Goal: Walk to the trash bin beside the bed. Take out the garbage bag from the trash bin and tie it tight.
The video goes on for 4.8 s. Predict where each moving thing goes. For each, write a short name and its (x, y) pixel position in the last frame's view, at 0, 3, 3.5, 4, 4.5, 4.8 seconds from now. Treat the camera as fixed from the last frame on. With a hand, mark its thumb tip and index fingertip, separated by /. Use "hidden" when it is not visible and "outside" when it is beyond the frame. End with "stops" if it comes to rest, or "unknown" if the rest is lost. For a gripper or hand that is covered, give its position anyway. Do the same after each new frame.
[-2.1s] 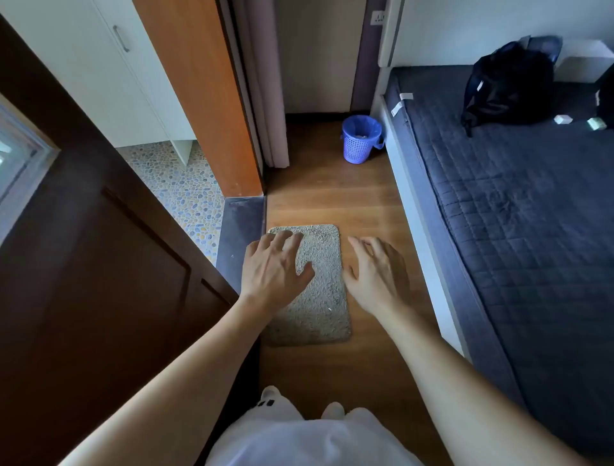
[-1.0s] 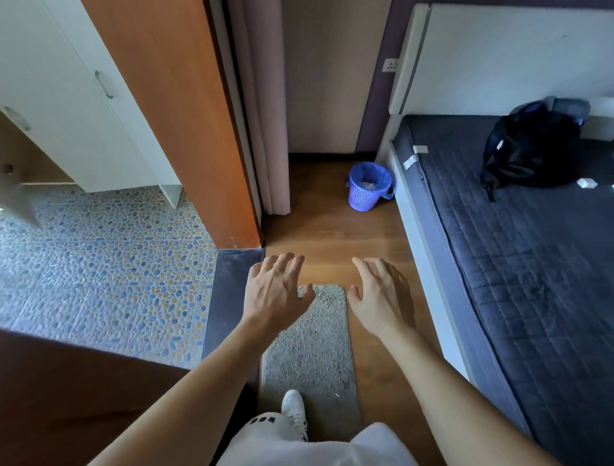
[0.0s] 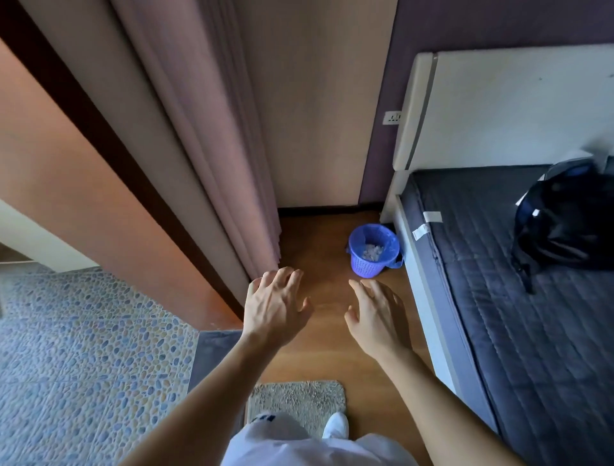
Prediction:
right hand: (352, 316)/(354, 289) (399, 259)/(402, 258) (399, 243)/(399, 246) (393, 239)/(391, 240) (395, 234)/(393, 237) (394, 231)/(393, 235)

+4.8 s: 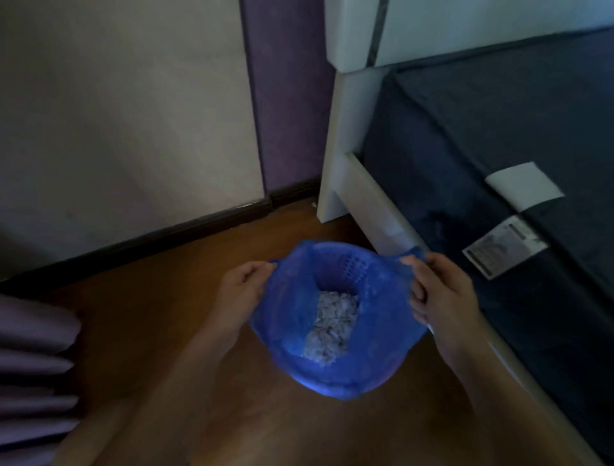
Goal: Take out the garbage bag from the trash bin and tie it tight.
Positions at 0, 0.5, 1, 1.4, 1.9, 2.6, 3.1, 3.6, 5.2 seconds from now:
blue plastic garbage bag: (336, 319) (335, 315) (333, 305) (329, 312) (326, 300) (306, 305) (327, 305) (326, 296) (332, 312)
left hand: (270, 266)/(280, 269) (275, 243)/(282, 261) (284, 246)/(290, 263) (266, 283)/(269, 304) (257, 226)/(265, 241) (306, 246)/(309, 230) (310, 249)/(312, 268) (296, 231)/(299, 255) (314, 294)/(329, 265)
right hand: (408, 262)/(408, 278) (404, 240)/(398, 248) (393, 252)/(393, 259) (383, 300)/(389, 329) (424, 226)/(411, 231) (297, 264)/(297, 261) (338, 234)/(338, 216) (322, 289)/(337, 229) (361, 213)/(354, 229)

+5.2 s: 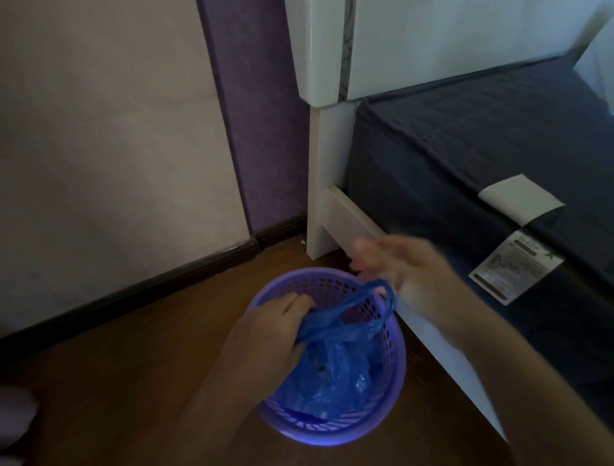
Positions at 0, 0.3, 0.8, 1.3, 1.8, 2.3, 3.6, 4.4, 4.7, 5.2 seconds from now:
blue plastic garbage bag: (331, 363) (322, 375) (324, 375) (332, 363) (327, 371) (315, 367) (314, 355) (313, 361) (312, 361) (303, 344)
left hand: (308, 342)/(322, 307) (313, 345)/(334, 329) (317, 339)/(332, 330) (326, 323)/(326, 305) (320, 323)/(327, 321) (315, 318)/(308, 328) (278, 307)/(288, 322) (256, 274)/(248, 296) (290, 310)/(273, 339) (180, 296)/(159, 315)
right hand: (350, 241)/(344, 261) (325, 370)/(317, 324) (302, 334)/(295, 325) (327, 286)/(324, 289) (329, 319)/(326, 330) (334, 326)/(327, 314) (375, 258)/(394, 298) (405, 259)/(408, 279) (397, 253)/(382, 248) (433, 281)/(432, 293)

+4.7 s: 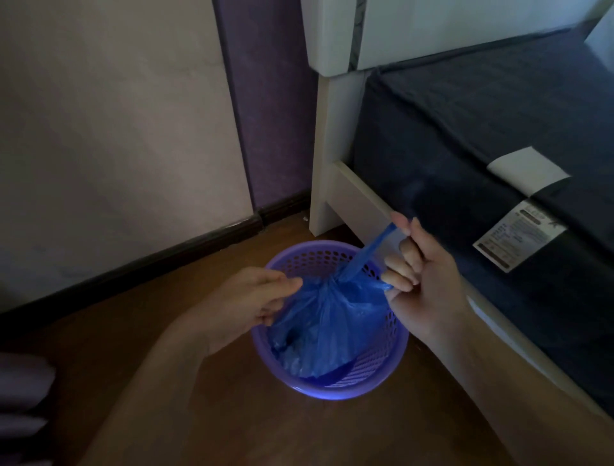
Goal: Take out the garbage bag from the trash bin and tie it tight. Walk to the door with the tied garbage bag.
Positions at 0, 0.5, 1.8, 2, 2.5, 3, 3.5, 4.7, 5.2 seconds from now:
blue plastic garbage bag: (326, 322) (316, 308) outside hidden hidden hidden hidden hidden hidden
left hand: (304, 276)/(290, 301) (197, 263)/(177, 280) outside unknown
right hand: (408, 222)/(393, 217) (439, 251)/(438, 261) outside unknown

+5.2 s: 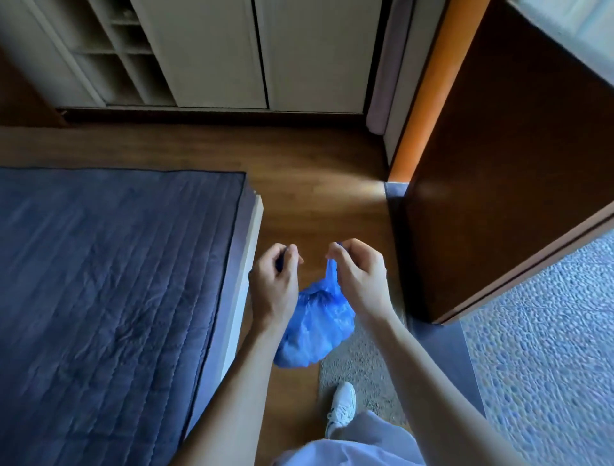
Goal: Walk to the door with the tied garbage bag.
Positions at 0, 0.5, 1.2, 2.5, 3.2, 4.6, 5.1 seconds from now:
blue plastic garbage bag: (317, 325) (358, 212) (310, 105) (307, 36) (232, 17) (128, 25) (53, 26)
left hand: (290, 247)/(297, 266) (335, 169)/(338, 184) (299, 76)/(303, 86) (290, 22)/(295, 25) (219, 13)/(224, 14) (98, 21)/(106, 23) (36, 27)/(43, 27)
right hand: (333, 248)/(332, 266) (370, 162)/(365, 175) (328, 72)/(324, 89) (314, 18)/(312, 21) (236, 5)/(235, 7) (102, 12)/(107, 12) (45, 18)/(48, 18)

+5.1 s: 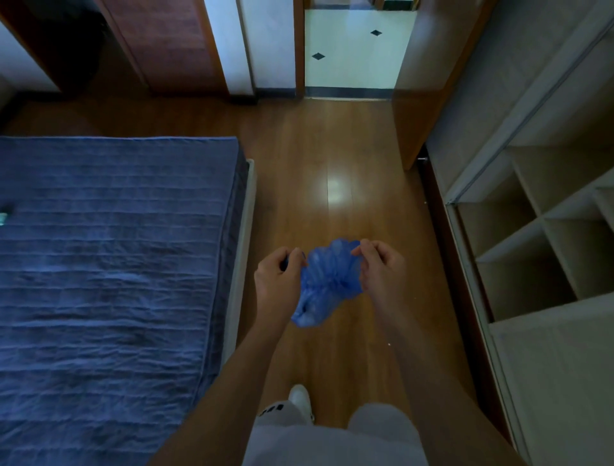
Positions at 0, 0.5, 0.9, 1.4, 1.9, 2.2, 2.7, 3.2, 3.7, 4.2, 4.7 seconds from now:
blue plastic garbage bag: (327, 282) (330, 211) (350, 116) (322, 97) (282, 23) (278, 29) outside outside outside outside outside
left hand: (297, 257)/(302, 274) (305, 159)/(311, 170) (327, 97)/(330, 110) (304, 61)/(308, 70) (269, 19)/(270, 28) (261, 9)/(266, 15) outside outside outside outside outside
right hand: (362, 244)/(354, 258) (353, 148)/(346, 164) (362, 85)/(358, 93) (333, 56)/(329, 62) (296, 13)/(292, 17) (290, 6)/(286, 10) outside outside outside outside outside

